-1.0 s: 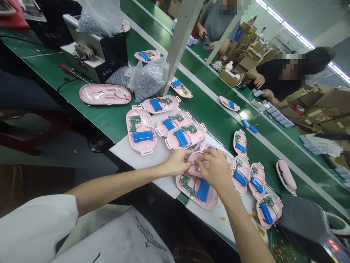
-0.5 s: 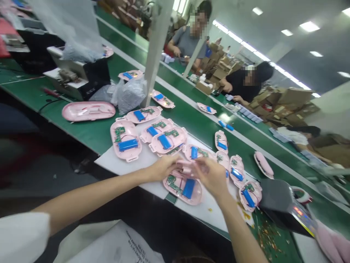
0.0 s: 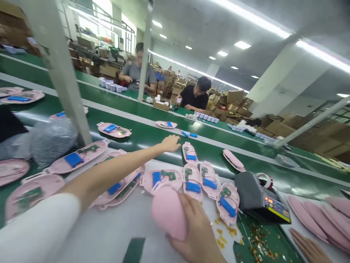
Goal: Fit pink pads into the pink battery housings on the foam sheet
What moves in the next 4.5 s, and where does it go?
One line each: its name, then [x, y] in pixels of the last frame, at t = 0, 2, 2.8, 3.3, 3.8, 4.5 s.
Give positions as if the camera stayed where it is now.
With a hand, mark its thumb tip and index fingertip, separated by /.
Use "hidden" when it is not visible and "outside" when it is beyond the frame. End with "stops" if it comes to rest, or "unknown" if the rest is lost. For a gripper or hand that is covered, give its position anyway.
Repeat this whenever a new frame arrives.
pink oval pad with wires: [169, 212] hidden [141, 209] [145, 210] [149, 212] [145, 210]
left hand: [178, 146]/[179, 143] [130, 226]/[127, 223] [122, 217]/[122, 202] unknown

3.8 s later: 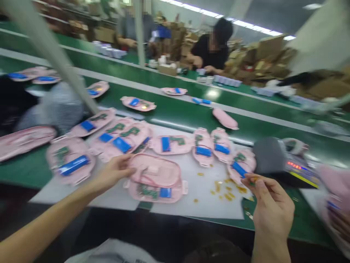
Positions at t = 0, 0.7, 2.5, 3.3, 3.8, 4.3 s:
pink oval pad with wires: [154, 170] [150, 169] [198, 114] stops
pink housing with blue battery and circuit board: [138, 104] [138, 104] hidden [161, 191] [152, 191] [152, 191]
pink oval pad with wires: hidden hidden hidden hidden [167, 203] [162, 178]
left hand: [134, 174]/[133, 162] [122, 179]/[130, 168] unknown
right hand: [252, 176]/[248, 178] [133, 168]/[142, 162] unknown

